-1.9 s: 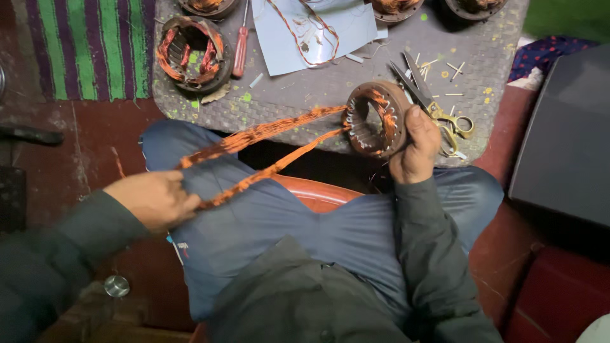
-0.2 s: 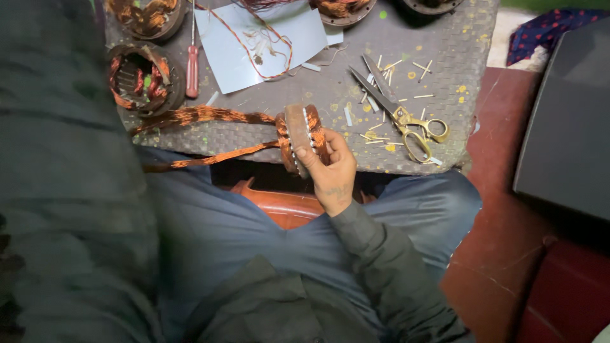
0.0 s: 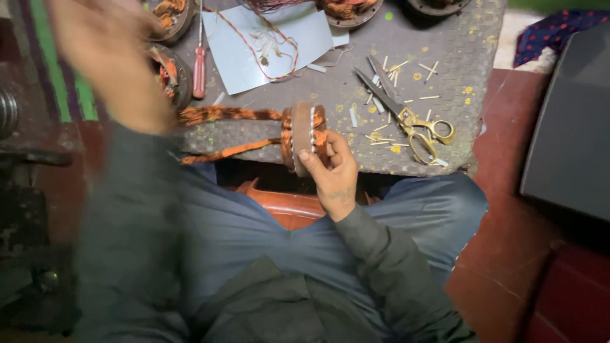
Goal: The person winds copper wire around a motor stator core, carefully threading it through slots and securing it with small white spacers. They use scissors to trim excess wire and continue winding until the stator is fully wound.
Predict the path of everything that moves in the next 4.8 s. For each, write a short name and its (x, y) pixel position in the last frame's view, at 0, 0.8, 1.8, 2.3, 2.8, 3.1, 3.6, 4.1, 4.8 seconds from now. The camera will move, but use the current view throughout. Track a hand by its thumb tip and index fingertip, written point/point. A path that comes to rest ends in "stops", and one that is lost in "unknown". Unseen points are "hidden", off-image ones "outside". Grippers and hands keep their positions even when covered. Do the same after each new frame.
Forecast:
motor stator with white slot liners: (304, 139) (292, 133) (296, 132) (302, 136) (312, 132) (325, 132) (329, 135) (311, 134) (294, 130)
loop of copper wire: (208, 114) (208, 114) (208, 114) (208, 114) (185, 131) (184, 125) (174, 123) (182, 118) (195, 121)
right hand: (306, 154)/(313, 131) (344, 123)/(344, 100) (338, 134)/(344, 123) (328, 147)/(325, 136) (337, 145)/(333, 133) (343, 146)/(342, 135) (342, 152)/(342, 142) (341, 145)/(344, 138) (345, 131)/(347, 127)

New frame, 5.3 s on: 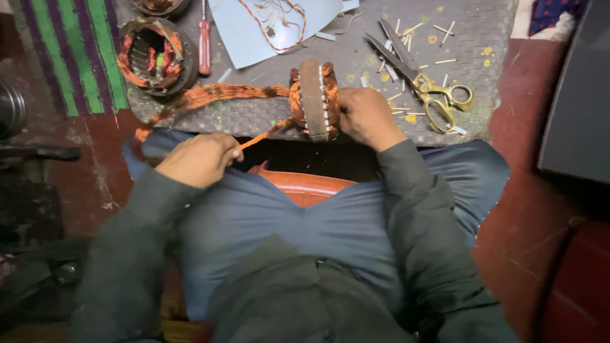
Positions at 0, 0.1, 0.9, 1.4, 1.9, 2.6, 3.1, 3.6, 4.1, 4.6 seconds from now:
motor stator with white slot liners: (314, 101) (316, 101) (314, 104) (314, 102) (311, 102) (303, 84) (299, 84) (302, 77) (300, 82) (298, 77)
loop of copper wire: (202, 95) (201, 102) (224, 100) (226, 106) (217, 80) (216, 71) (217, 72) (216, 69) (217, 70) (212, 68)
left hand: (238, 152)/(237, 153) (245, 162)/(246, 166) (288, 108)/(291, 85) (285, 111)/(290, 93) (295, 102)/(292, 87) (290, 88)/(293, 74) (299, 87)/(298, 65) (299, 83)/(298, 58) (289, 86)/(293, 69) (302, 70)/(292, 42)
right hand: (341, 111)/(338, 109) (340, 111)/(340, 108) (315, 107)/(317, 95) (314, 100)/(319, 96) (336, 94)/(334, 72) (333, 81)/(331, 71) (329, 89)/(337, 77) (332, 89)/(337, 80) (330, 86)/(331, 79) (333, 86)/(329, 77)

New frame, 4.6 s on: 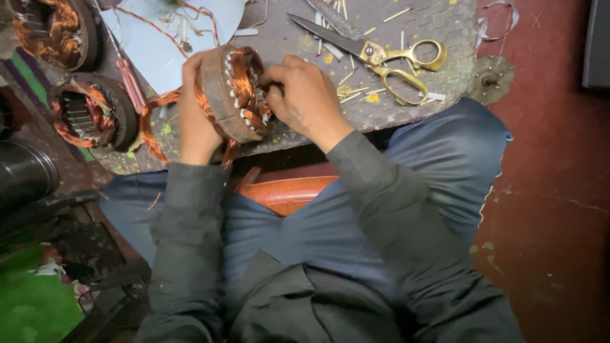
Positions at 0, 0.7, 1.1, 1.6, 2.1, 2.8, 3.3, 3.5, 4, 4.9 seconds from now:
motor stator with white slot liners: (234, 94) (248, 118) (245, 120) (246, 112) (247, 118) (250, 120) (249, 121) (249, 122) (247, 121) (253, 123)
loop of copper wire: (146, 119) (162, 124) (162, 127) (160, 112) (160, 127) (161, 129) (142, 121) (141, 114) (147, 108) (157, 106)
left hand: (236, 85)/(215, 60) (246, 110)/(229, 73) (243, 99)/(226, 75) (220, 116)/(211, 103) (230, 135)/(227, 119) (241, 159)/(235, 124) (228, 151)/(238, 135) (239, 141)/(241, 129) (251, 137)/(246, 121) (234, 138)/(234, 125)
right hand: (273, 90)/(266, 81) (273, 95)/(269, 87) (263, 90)/(272, 86) (286, 121)/(274, 104) (285, 129)/(290, 134) (285, 125)/(283, 113) (278, 126)/(280, 119) (281, 125)/(283, 118) (277, 127)/(282, 123) (285, 138)/(283, 127)

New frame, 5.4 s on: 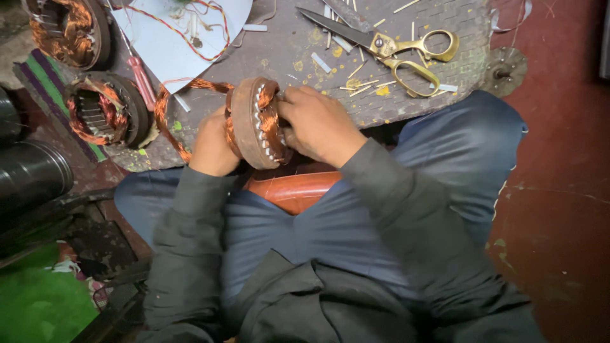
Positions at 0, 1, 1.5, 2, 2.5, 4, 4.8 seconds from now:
motor stator with white slot liners: (257, 123) (257, 129) (261, 124) (258, 114) (256, 115) (325, 117) (333, 109)
loop of copper wire: (162, 103) (166, 112) (164, 116) (169, 117) (170, 124) (187, 163) (178, 167)
left hand: (254, 128)/(252, 111) (248, 139)/(249, 124) (244, 149)/(249, 140) (249, 147)/(254, 134) (254, 146)/(257, 137) (241, 233)/(229, 223) (206, 246)/(191, 217)
right hand: (286, 133)/(281, 111) (292, 134)/(289, 124) (292, 127)/(292, 116) (282, 107)/(281, 90) (282, 96)/(281, 88) (324, 137)/(318, 108) (331, 124)/(313, 93)

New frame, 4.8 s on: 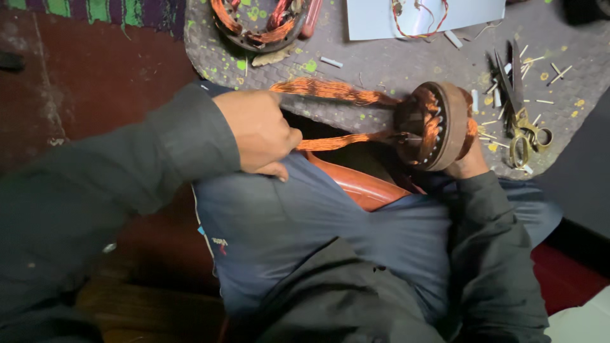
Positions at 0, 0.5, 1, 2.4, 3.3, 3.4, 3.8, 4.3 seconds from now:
motor stator with white slot liners: (435, 126) (439, 125) (439, 118) (438, 116) stops
loop of copper wire: (313, 89) (318, 96) (305, 94) (302, 96) (300, 98) (300, 98) (301, 97) (303, 92)
left hand: (280, 186)/(272, 146) (266, 174)/(286, 142) (230, 150)/(237, 103) (184, 144)/(209, 141) (256, 141)/(228, 108) (277, 139)/(251, 103) (232, 114)/(224, 113) (175, 118)/(174, 101)
right hand: (419, 135)/(426, 103) (423, 130)/(428, 101) (422, 119)/(428, 89) (418, 126)/(429, 88) stops

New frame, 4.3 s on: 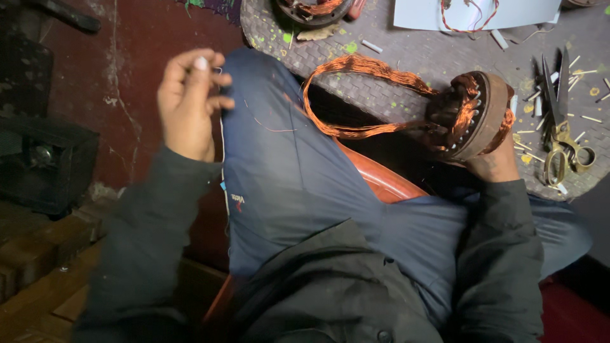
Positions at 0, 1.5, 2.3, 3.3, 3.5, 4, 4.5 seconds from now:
motor stator with white slot liners: (470, 116) (473, 116) (459, 98) (449, 103) (452, 105) (453, 100) (448, 95)
loop of copper wire: (338, 65) (338, 65) (379, 37) (350, 29) (355, 34) (362, 65) (366, 59)
left hand: (210, 66)/(212, 50) (240, 115)/(219, 48) (403, 141)/(420, 124) (379, 111)/(388, 107) (378, 121)/(379, 123) (433, 84)/(434, 83) (438, 83)/(446, 75)
right hand: (443, 127)/(461, 89) (443, 125)/(463, 87) (444, 118)/(456, 91) (441, 123)/(456, 100) (442, 121)/(463, 92) (450, 126)/(456, 101) (442, 99)/(441, 87)

